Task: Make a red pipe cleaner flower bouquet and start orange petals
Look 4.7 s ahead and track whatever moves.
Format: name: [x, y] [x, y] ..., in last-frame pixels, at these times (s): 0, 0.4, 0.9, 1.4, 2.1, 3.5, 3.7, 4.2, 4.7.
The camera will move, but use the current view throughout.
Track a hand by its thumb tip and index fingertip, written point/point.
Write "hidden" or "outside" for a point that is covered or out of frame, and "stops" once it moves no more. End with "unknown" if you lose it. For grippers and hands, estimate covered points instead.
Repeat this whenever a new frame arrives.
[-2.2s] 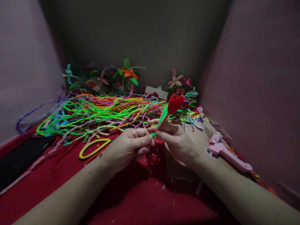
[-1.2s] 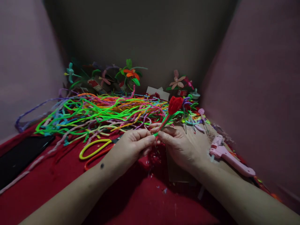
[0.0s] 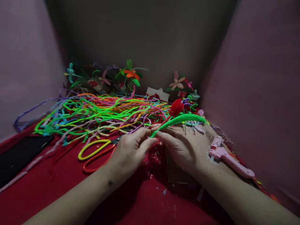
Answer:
left hand: [156, 140]/[157, 140] [149, 142]/[152, 140] [158, 140]/[157, 147] [159, 142]/[157, 152] [155, 139]/[151, 149] [149, 141]/[150, 141] [148, 140]/[151, 142] [159, 138]/[155, 143] [158, 138]/[157, 142]
right hand: [157, 134]/[151, 127] [156, 133]/[148, 129] [158, 136]/[152, 128] [160, 138]/[157, 132] [158, 137]/[159, 131] [157, 134]/[155, 131] [157, 135]/[154, 131] [157, 134]/[151, 129] [158, 136]/[152, 129]

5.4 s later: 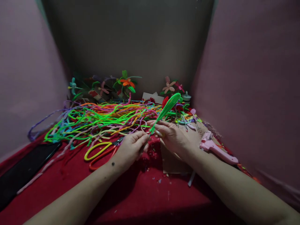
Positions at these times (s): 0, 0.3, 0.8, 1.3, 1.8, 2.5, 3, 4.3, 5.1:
red pipe cleaner tulip with green leaf: [162, 114] [165, 112] [164, 112] [168, 104] [157, 108] [162, 114] [163, 113] [159, 111] [159, 112]
left hand: [152, 136]/[149, 146] [160, 151]/[155, 160] [156, 163]/[155, 171] [147, 133]/[144, 137] [152, 123]/[151, 122] [149, 130]/[147, 135] [148, 131]/[147, 137] [151, 130]/[153, 135] [151, 129]/[147, 135]
right hand: [155, 127]/[151, 124] [158, 125]/[153, 122] [157, 124]/[153, 123] [162, 115]/[157, 113] [149, 117]/[149, 123] [150, 120]/[148, 126] [150, 122]/[148, 124] [153, 129]/[152, 126] [152, 129]/[150, 126]

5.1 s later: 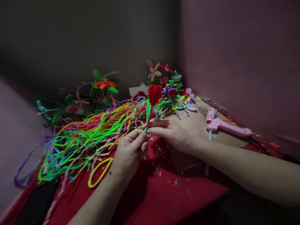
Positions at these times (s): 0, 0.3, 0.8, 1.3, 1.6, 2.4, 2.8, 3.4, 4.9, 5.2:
red pipe cleaner tulip with green leaf: [151, 109] [151, 109] [151, 110] [154, 111] [157, 113] stops
left hand: [148, 132]/[146, 140] [148, 133]/[146, 141] [148, 134]/[150, 141] [151, 140]/[146, 132] [147, 139]/[147, 136] [147, 134]/[146, 135] [148, 134]/[150, 136] [148, 136]/[149, 140] [148, 139]/[148, 139] [147, 138]/[150, 142]
right hand: [149, 132]/[145, 131] [150, 133]/[144, 134] [150, 134]/[149, 140] [151, 131]/[151, 137] [150, 132]/[151, 139] [149, 133]/[141, 132] [148, 133]/[142, 137] [146, 132]/[142, 134] stops

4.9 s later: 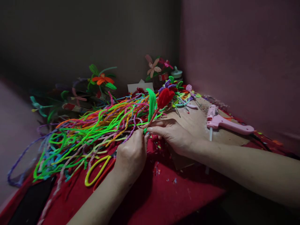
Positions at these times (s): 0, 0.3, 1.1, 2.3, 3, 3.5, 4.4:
red pipe cleaner tulip with green leaf: [157, 110] [156, 109] [151, 107] [157, 111] [154, 109] stops
left hand: [146, 137]/[147, 137] [145, 136]/[148, 140] [146, 132]/[148, 140] [144, 138]/[148, 133] [145, 130]/[144, 135] [145, 132]/[146, 135] [148, 134]/[148, 138]
right hand: [146, 128]/[142, 130] [144, 131]/[141, 131] [147, 132]/[148, 138] [146, 131]/[148, 139] [145, 131]/[139, 133] [143, 131]/[138, 132] [145, 129]/[146, 129]

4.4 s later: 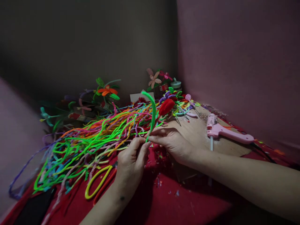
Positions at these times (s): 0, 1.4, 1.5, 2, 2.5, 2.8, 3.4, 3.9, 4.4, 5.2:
right hand: [147, 138]/[148, 138] [146, 140]/[145, 142] [146, 142]/[143, 142] [149, 141]/[147, 137] [151, 142]/[152, 140] [148, 143]/[148, 143] [149, 143]/[147, 148] [146, 140]/[147, 142] [147, 140]/[144, 140] [150, 140]/[150, 139]

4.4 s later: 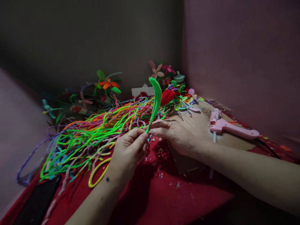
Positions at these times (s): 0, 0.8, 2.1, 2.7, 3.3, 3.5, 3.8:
left hand: [150, 134]/[147, 141] [150, 133]/[151, 141] [152, 135]/[153, 144] [149, 140]/[152, 140] [151, 136]/[151, 140] [149, 136]/[151, 140] [152, 136]/[154, 142]
right hand: [148, 132]/[145, 132] [152, 133]/[151, 132] [151, 134]/[149, 134] [149, 133]/[150, 139] [151, 132]/[146, 136] [151, 132]/[149, 137] [151, 132]/[151, 133]

